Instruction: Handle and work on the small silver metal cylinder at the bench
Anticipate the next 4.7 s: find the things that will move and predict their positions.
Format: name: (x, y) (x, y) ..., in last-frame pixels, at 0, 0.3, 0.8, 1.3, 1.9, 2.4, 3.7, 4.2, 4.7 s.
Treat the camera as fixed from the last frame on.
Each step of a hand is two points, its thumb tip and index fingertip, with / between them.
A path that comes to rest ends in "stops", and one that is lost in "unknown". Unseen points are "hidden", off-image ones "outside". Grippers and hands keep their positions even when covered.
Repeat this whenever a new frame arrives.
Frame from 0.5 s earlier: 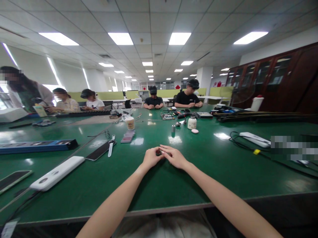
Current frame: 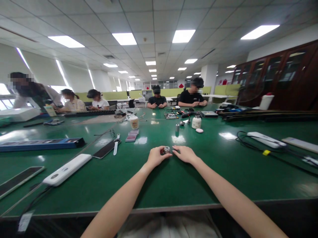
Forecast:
left hand: (172, 155)/(168, 149) (172, 155)/(168, 149) (172, 155)/(168, 149) (172, 155)/(169, 149) (170, 155)/(168, 150) (169, 154)/(168, 149) (167, 151)/(165, 146) (161, 144)/(161, 144) (159, 149)/(158, 148)
right hand: (174, 152)/(172, 147) (173, 153)/(172, 149) (175, 149)/(173, 148) (171, 147)/(167, 145) (168, 147)/(165, 145) (168, 148)/(164, 145) (169, 155)/(165, 147) stops

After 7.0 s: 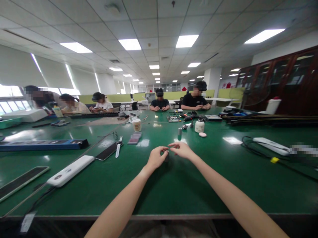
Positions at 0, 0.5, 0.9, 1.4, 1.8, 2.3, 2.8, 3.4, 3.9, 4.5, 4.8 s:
left hand: (167, 152)/(169, 149) (168, 156)/(168, 152) (169, 156)/(169, 153) (171, 157)/(169, 153) (171, 157)/(169, 153) (170, 157)/(169, 154) (171, 158)/(168, 150) (162, 145)/(162, 145) (157, 150)/(156, 150) (166, 150)/(168, 150) (170, 159)/(168, 153)
right hand: (170, 149)/(167, 147) (166, 151)/(164, 150) (166, 151)/(166, 150) (171, 149)/(170, 149) (173, 154)/(170, 151) (169, 149)/(166, 148) (173, 143)/(171, 142) (170, 158)/(166, 153) (170, 159)/(165, 154) (170, 158)/(166, 153) (171, 150)/(167, 146)

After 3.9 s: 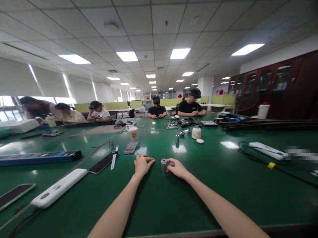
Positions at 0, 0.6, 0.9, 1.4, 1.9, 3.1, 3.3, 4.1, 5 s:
left hand: (154, 160)/(154, 160) (164, 160)/(166, 159) (169, 169)/(167, 163) (168, 169)/(166, 166) (170, 170)/(167, 165) (170, 170)/(167, 164) (169, 167)/(166, 158) (157, 155)/(156, 155) (163, 158)/(164, 158)
right hand: (168, 169)/(163, 164) (169, 168)/(164, 162) (170, 159)/(165, 155) (166, 160)/(164, 158) (172, 158)/(172, 157) (173, 152)/(171, 148) (176, 152)/(174, 149) (174, 165)/(176, 161) (174, 166)/(176, 162)

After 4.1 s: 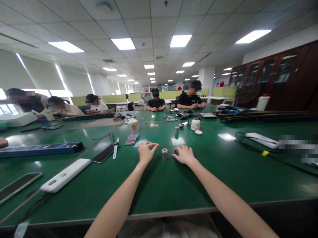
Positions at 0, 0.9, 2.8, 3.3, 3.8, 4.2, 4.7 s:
small silver metal cylinder (motor): (164, 154) (164, 154) hidden (163, 143) stops
left hand: (157, 145)/(157, 145) (163, 148)/(164, 148) unknown
right hand: (173, 154)/(176, 151) (173, 155)/(175, 151) (165, 133)/(166, 136) (168, 139)/(166, 138) (162, 137)/(162, 137) (163, 142)/(162, 135) (163, 144)/(161, 140)

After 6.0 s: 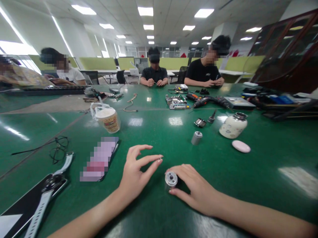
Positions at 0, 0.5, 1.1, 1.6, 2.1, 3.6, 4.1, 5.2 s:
left hand: (158, 163)/(161, 159) (155, 161)/(158, 158) (171, 180)/(176, 175) (171, 187)/(179, 172) (173, 187)/(176, 172) (175, 187)/(176, 174) (175, 187)/(177, 174) (168, 191)/(181, 176)
right hand: (172, 193)/(168, 180) (172, 192)/(168, 179) (172, 192)/(168, 179) (173, 192)/(169, 179) (182, 190)/(174, 168) (180, 173)/(178, 170) (177, 175)/(176, 174) (173, 184)/(170, 168)

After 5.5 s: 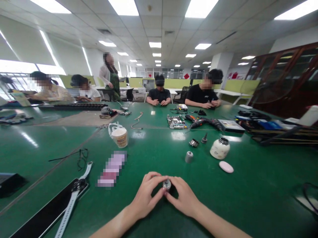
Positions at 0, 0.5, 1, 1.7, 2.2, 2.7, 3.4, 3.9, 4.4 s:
left hand: (163, 189)/(168, 178) (163, 180)/(166, 178) (153, 177)/(155, 173) (166, 184)/(168, 182) (166, 185)/(169, 183) (167, 184)/(170, 182) (168, 190)/(170, 181) (169, 194)/(169, 179) (169, 193)/(169, 180)
right hand: (167, 192)/(164, 181) (166, 193)/(163, 183) (167, 193)/(164, 183) (166, 193)/(164, 185) (166, 193)/(165, 186) (167, 194)/(166, 187) (166, 183)/(164, 182) (179, 176)/(178, 175) (178, 170)/(176, 169)

